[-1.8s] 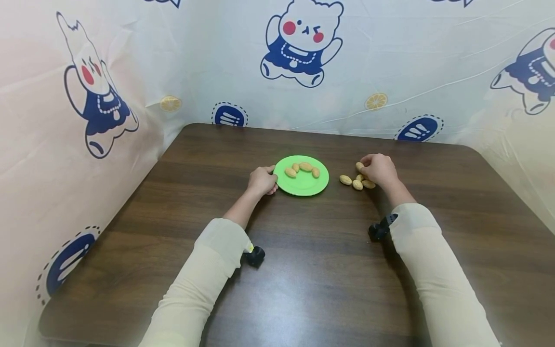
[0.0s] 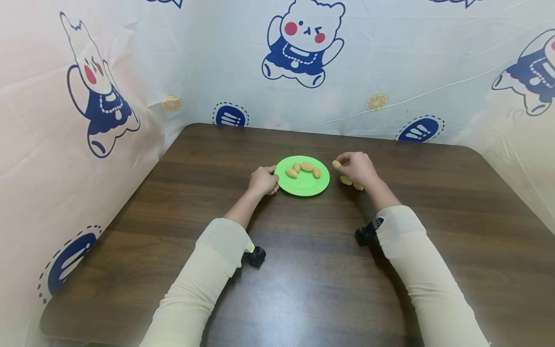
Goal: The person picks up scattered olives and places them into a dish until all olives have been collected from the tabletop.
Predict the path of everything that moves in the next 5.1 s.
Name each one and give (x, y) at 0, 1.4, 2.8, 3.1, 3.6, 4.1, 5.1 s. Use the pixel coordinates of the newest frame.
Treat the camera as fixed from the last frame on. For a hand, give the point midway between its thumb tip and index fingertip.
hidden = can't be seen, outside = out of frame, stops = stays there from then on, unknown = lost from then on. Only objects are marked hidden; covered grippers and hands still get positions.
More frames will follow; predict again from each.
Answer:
yellow-tan olive: (337, 165) (313, 167) (307, 174) stops
right hand: (328, 164) (305, 166) (297, 174) (297, 174) (306, 172) (318, 174) (347, 181)

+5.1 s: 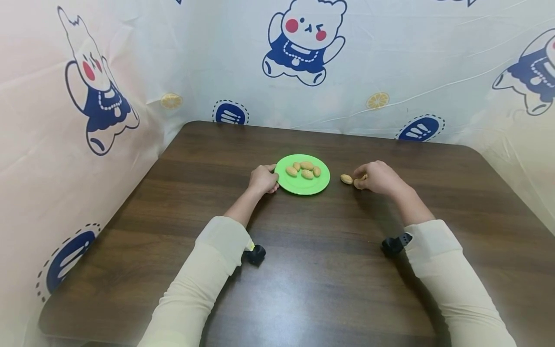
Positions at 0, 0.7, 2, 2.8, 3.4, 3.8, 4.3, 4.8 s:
yellow-tan olive: (358, 183) (360, 185) (358, 181) (348, 176) (338, 174) (330, 174) (318, 173) (308, 174)
right hand: (348, 180) (351, 183) (352, 182) (343, 177) (331, 175) (322, 175) (312, 175) (299, 176)

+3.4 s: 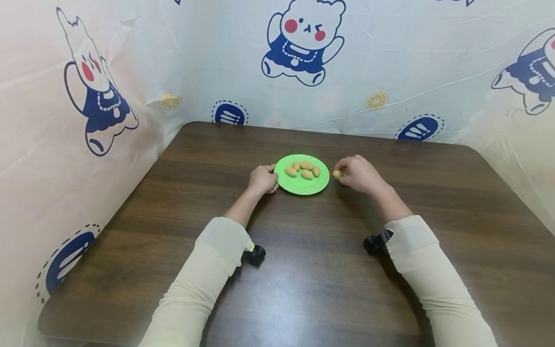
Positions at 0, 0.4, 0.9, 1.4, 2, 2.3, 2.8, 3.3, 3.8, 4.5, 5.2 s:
yellow-tan olive: (337, 174) (329, 174) (318, 173) (308, 174) (299, 177) (295, 179) stops
right hand: (331, 176) (322, 175) (311, 175) (299, 176) (289, 177) (285, 179) (284, 182) (284, 180) (294, 180) (307, 178) (328, 174)

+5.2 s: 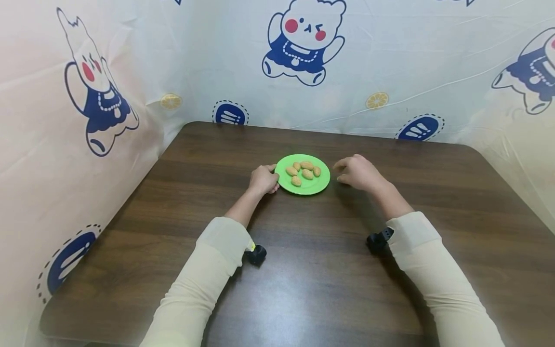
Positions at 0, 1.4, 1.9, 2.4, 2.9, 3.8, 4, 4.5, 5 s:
yellow-tan olive: hidden (346, 178) (346, 178) (345, 177) (341, 174) (333, 173) (330, 173) (325, 174) (321, 176)
right hand: (329, 174) (340, 178) (340, 178) (341, 177) (337, 175) (327, 174) (324, 174) (318, 174) (314, 175)

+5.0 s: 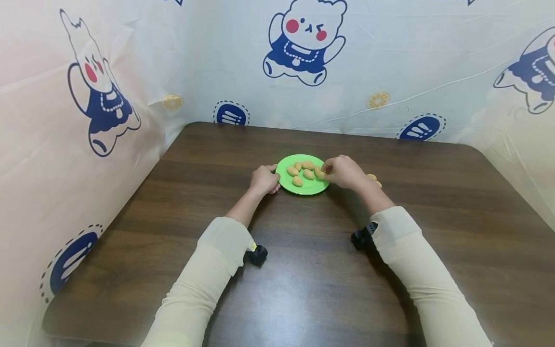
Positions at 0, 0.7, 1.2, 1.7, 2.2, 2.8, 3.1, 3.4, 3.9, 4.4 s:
right hand: (315, 175) (313, 176) (314, 175) (317, 174) (325, 174) (339, 172) (345, 171) (355, 172) (366, 179) (368, 184)

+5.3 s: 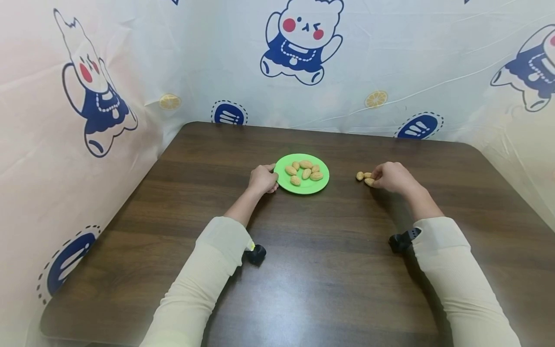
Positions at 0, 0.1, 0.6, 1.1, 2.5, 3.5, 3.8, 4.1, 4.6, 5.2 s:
yellow-tan olive: (369, 181) (370, 181) (365, 179) (356, 177) (332, 177) (318, 179) (315, 180) stops
right hand: (365, 183) (364, 182) (360, 181) (352, 178) (324, 178) (310, 179) (307, 180) stops

